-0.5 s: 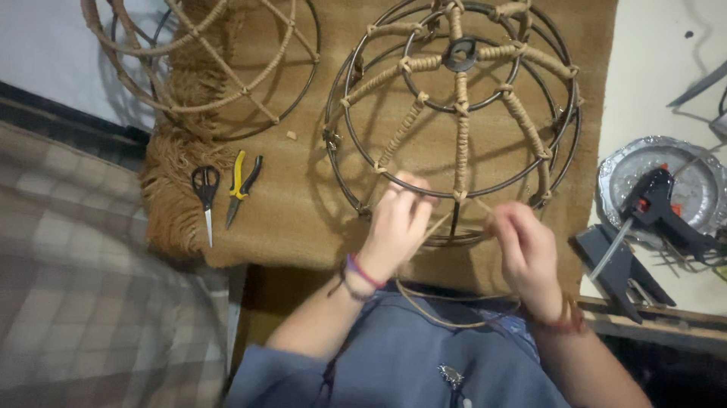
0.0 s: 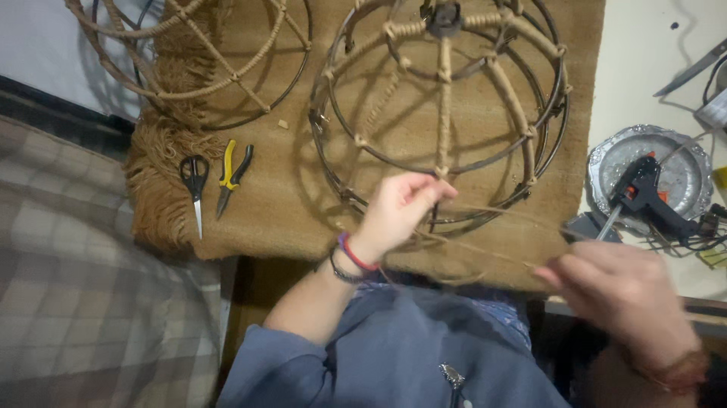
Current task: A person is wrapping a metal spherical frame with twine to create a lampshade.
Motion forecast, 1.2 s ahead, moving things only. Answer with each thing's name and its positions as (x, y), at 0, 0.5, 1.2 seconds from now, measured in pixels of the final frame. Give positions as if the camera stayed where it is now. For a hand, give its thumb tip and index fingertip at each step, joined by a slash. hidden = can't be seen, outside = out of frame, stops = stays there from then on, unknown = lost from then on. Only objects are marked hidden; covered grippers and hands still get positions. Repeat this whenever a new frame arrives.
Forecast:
partly twine-wrapped dark metal spherical frame: (441, 100) (430, 89) (430, 91)
length of tan twine: (477, 238) (411, 238) (398, 216)
left hand: (446, 186)/(456, 193) (420, 175)/(430, 191) (399, 158)/(405, 167)
right hand: (534, 270)/(571, 287) (448, 205)/(446, 206) (438, 170)/(432, 149)

